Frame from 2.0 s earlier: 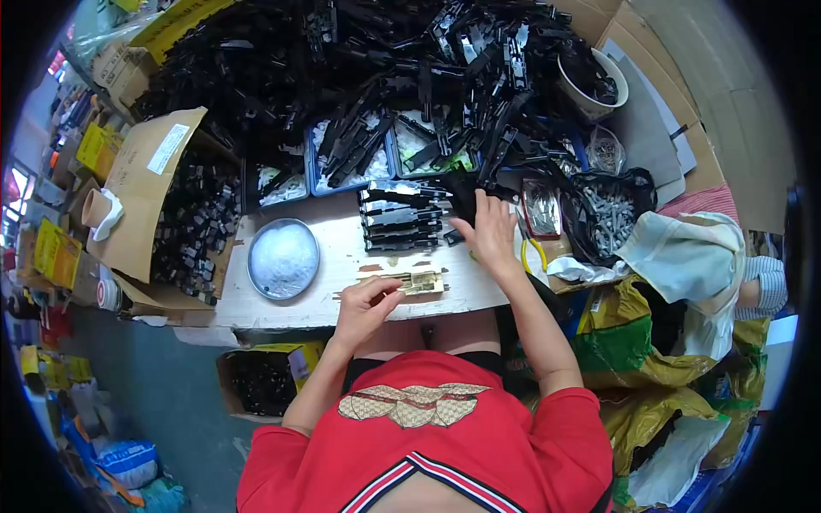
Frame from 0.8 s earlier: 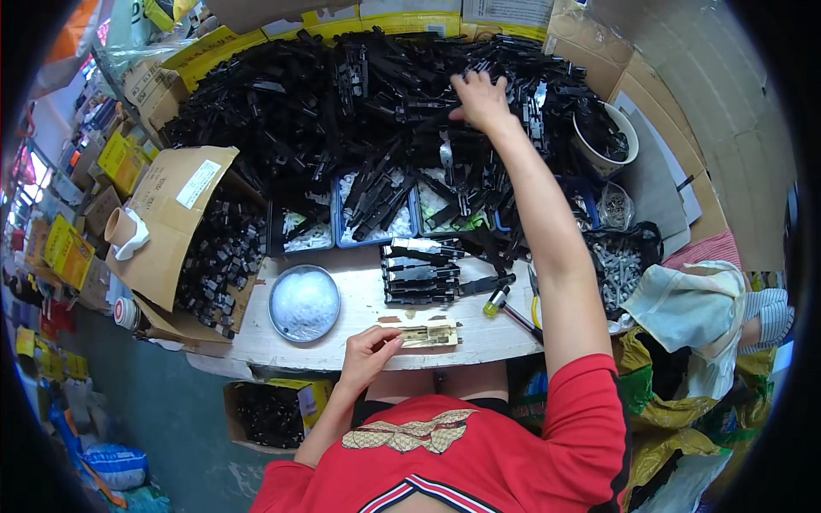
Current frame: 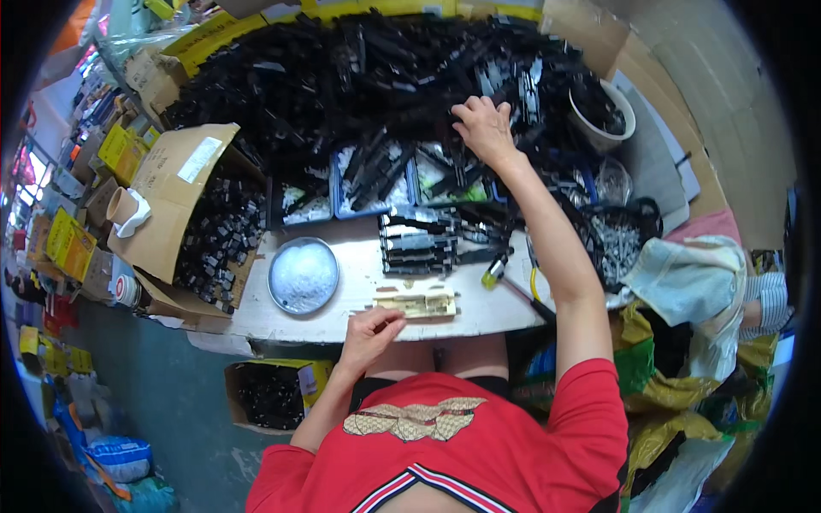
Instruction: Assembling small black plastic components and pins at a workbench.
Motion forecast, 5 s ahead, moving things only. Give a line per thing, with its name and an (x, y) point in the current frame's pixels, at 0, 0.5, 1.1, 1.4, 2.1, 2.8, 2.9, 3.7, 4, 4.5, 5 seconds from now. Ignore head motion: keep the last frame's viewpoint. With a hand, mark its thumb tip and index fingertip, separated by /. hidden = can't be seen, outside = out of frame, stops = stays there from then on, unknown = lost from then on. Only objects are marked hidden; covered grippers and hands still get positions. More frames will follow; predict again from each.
bunch of black plastic parts: (485, 224) (485, 228) (524, 196) (535, 156) hidden hidden hidden hidden hidden hidden hidden
long black plastic part: (482, 255) (482, 255) (482, 255) (482, 255) (482, 255) (482, 255) (482, 255) (473, 249) (475, 237) (481, 235) (483, 236)
left hand: (402, 324)/(402, 315) (412, 324)/(412, 318) (411, 322)/(411, 314) (403, 322)/(404, 315) (400, 319)/(400, 314) (410, 324)/(411, 317) (413, 323)/(413, 316) (417, 327)/(417, 321) (413, 328)/(413, 321) (417, 326)/(417, 320) (421, 324)/(421, 318)
right hand: (458, 126)/(456, 114) (488, 249)/(477, 229) (512, 206)/(539, 188) (531, 182)/(551, 155) (567, 198)/(571, 171) (572, 144)/(580, 121) (576, 112)/(586, 89) (479, 261)/(483, 210) (496, 248)/(494, 222) (512, 239)/(510, 222) (571, 143)/(579, 120)

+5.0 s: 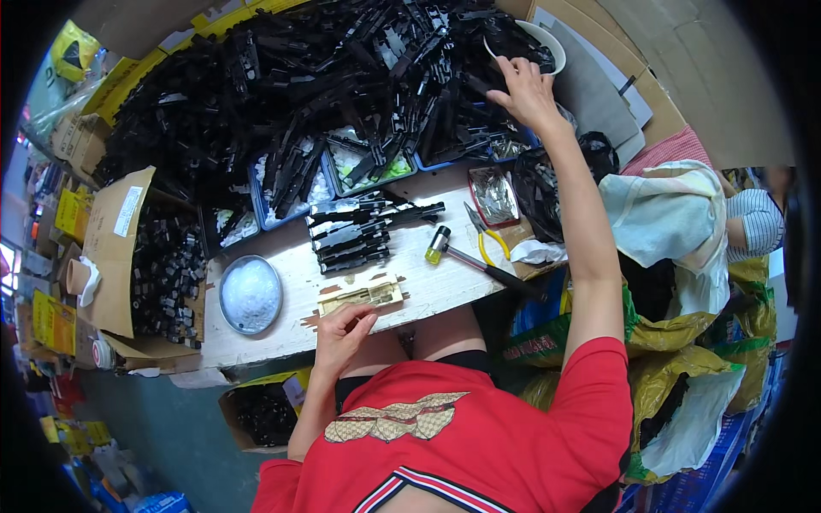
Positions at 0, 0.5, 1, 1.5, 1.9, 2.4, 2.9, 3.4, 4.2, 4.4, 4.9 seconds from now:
long black plastic part: (416, 213) (403, 204) (492, 113) hidden hidden hidden hidden hidden hidden hidden hidden
left hand: (372, 318)/(371, 312) (371, 320)/(370, 313) (373, 320)/(373, 312) (349, 324)/(348, 317) (328, 330)/(328, 323) (324, 327)/(323, 319) (327, 326)/(326, 319) (329, 314)/(329, 307) (323, 305)/(323, 297) (323, 297)/(322, 290) (311, 207)/(308, 194)
right hand: (494, 93)/(497, 67) (417, 208)/(413, 199) (514, 128)/(507, 107) (398, 143)/(383, 137) (321, 169)/(293, 166) (319, 163)/(306, 160) (333, 119)/(329, 113) (336, 149)/(318, 146) (326, 158)/(313, 145) (326, 180)/(316, 163) (321, 162)/(302, 160)

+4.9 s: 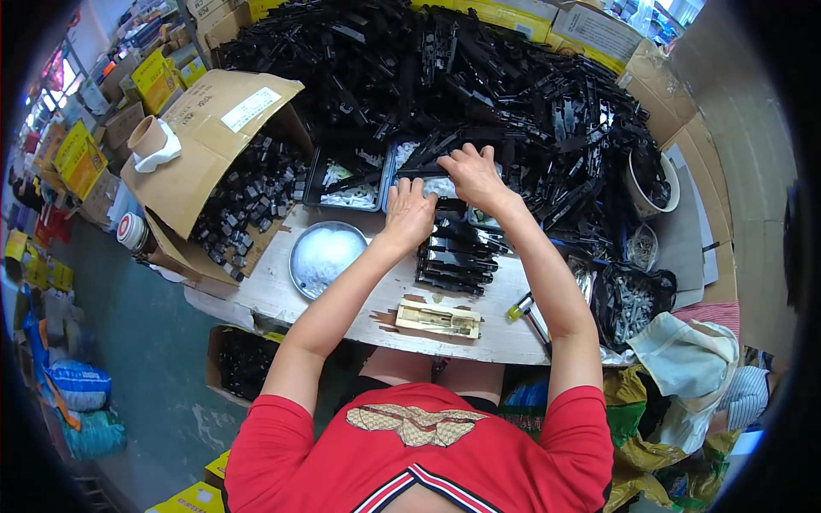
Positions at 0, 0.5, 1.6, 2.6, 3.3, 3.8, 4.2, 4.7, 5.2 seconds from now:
long black plastic housing: (444, 203) (435, 194) (350, 219) (332, 237) (318, 257) (336, 262) (423, 259) (429, 308) (425, 308)
bunch of black plastic parts: (434, 168) (550, 110) hidden hidden hidden hidden hidden hidden hidden
bunch of black plastic parts: (423, 146) (423, 146) (416, 174) (509, 84) hidden hidden hidden hidden hidden
left hand: (430, 213)/(432, 201) (426, 200)/(428, 190) (344, 213)/(348, 209) (326, 233)/(331, 230) (311, 256)/(315, 251) (334, 262)/(338, 254) (417, 284)/(412, 273) (388, 299)/(391, 286) (404, 331)/(410, 294)
right hand: (461, 180)/(445, 168) (571, 126)/(570, 103) (420, 172)/(414, 166) (515, 92)/(508, 70) (370, 236)/(371, 235) (400, 202)/(397, 199) (433, 276)/(437, 260) (427, 310)/(422, 299) (412, 329)/(418, 293)

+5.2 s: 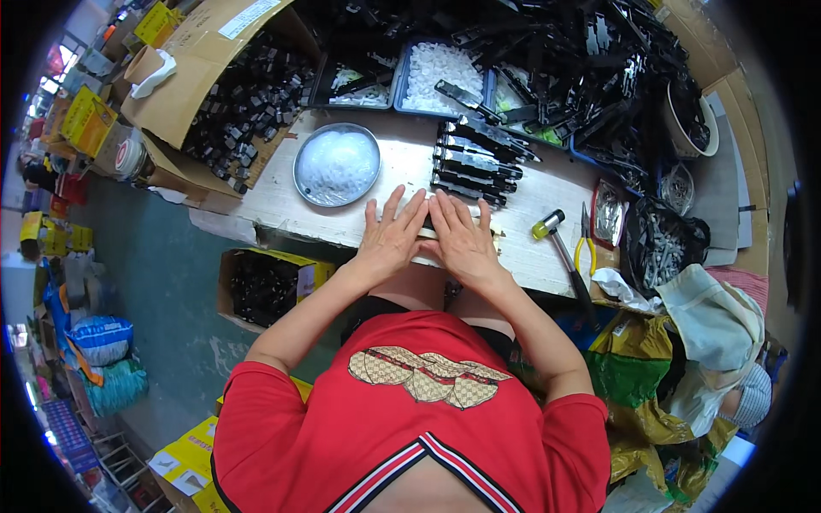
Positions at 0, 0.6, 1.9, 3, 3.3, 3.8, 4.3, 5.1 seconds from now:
long black plastic housing: (444, 223) (463, 228) (448, 227) stops
small dark plastic block: hidden hidden hidden hidden hidden hidden (235, 181) (362, 205)
left hand: (418, 245)/(426, 202) (333, 129)/(331, 123) (419, 69)/(418, 67) (465, 236)/(470, 211) (465, 236)/(470, 210) (460, 232)/(468, 222) (250, 189)/(247, 181) (359, 205)/(363, 198)
right hand: (427, 242)/(435, 202) (422, 251)/(423, 213) (609, 218)/(606, 219) (480, 219)/(478, 214) (479, 222)/(476, 216) (470, 232)/(469, 225) (472, 224)/(475, 227) (485, 237)/(486, 237)

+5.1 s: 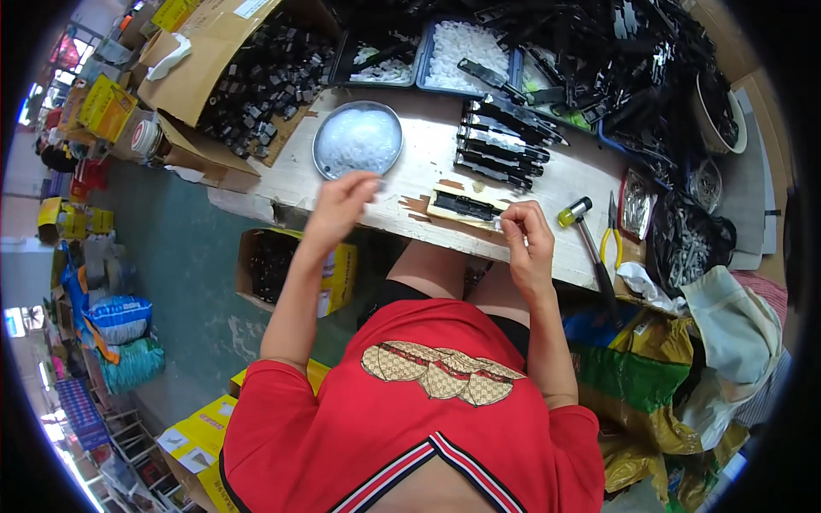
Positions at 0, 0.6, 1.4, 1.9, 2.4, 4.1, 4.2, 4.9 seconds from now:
small green plastic piece: hidden hidden hidden hidden hidden (576, 113) (579, 117) (519, 182)
small dark plastic block: (380, 186) (447, 202) (455, 202) (452, 203) hidden (440, 203) (440, 203) hidden
left hand: (376, 185)/(380, 179) (446, 195)/(444, 196) (448, 204)/(456, 194) (449, 207)/(457, 196) (458, 208)/(453, 199) (573, 106)/(580, 110) (575, 110)/(583, 114) (515, 185)/(521, 175)
right hand: (507, 221)/(507, 221) (497, 218)/(498, 218) (471, 208)/(468, 202) (467, 206)/(465, 201) (527, 201)/(527, 196) (627, 196)/(625, 189) (619, 188)/(617, 181) (544, 176)/(542, 168)

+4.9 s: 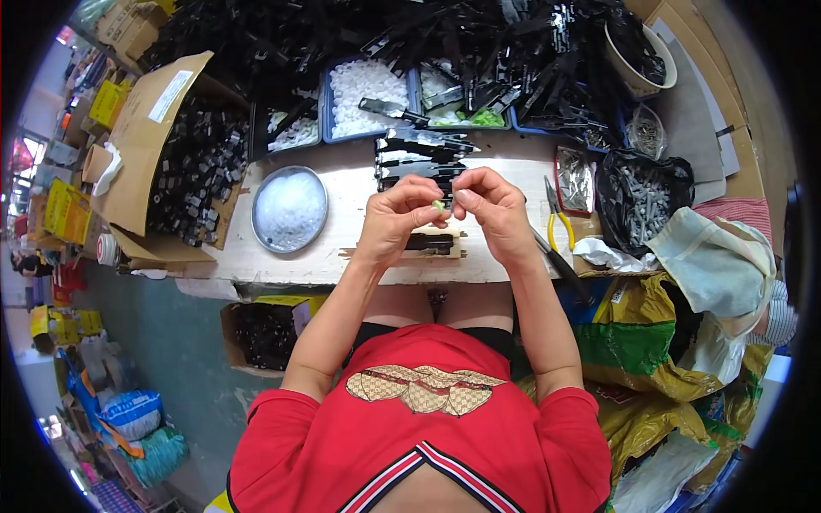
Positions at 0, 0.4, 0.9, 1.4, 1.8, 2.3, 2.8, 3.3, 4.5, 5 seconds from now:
small green plastic piece: (439, 205) (426, 217) (427, 220) (424, 223) (423, 230) (415, 226) (403, 237) hidden (411, 242) (411, 242)
thin metal pin: (452, 201) (427, 212) (430, 215) (426, 220) hidden hidden hidden hidden hidden hidden
left hand: (436, 210)/(438, 198) (419, 225)/(418, 218) (420, 229)/(420, 221) (418, 234)/(422, 223) (411, 232)/(414, 221) (408, 232)/(404, 220) (399, 247)/(397, 241) (396, 246)/(395, 241) (357, 129)/(353, 119) (446, 115)/(452, 113)
right hand: (461, 192)/(457, 185) (434, 197)/(432, 191) (435, 196)/(433, 190) (429, 207)/(426, 202) (429, 220)/(426, 215) (425, 237)/(426, 228) (417, 245)/(417, 245) (415, 245)/(409, 244) (508, 193)/(510, 192) (578, 192)/(584, 190)

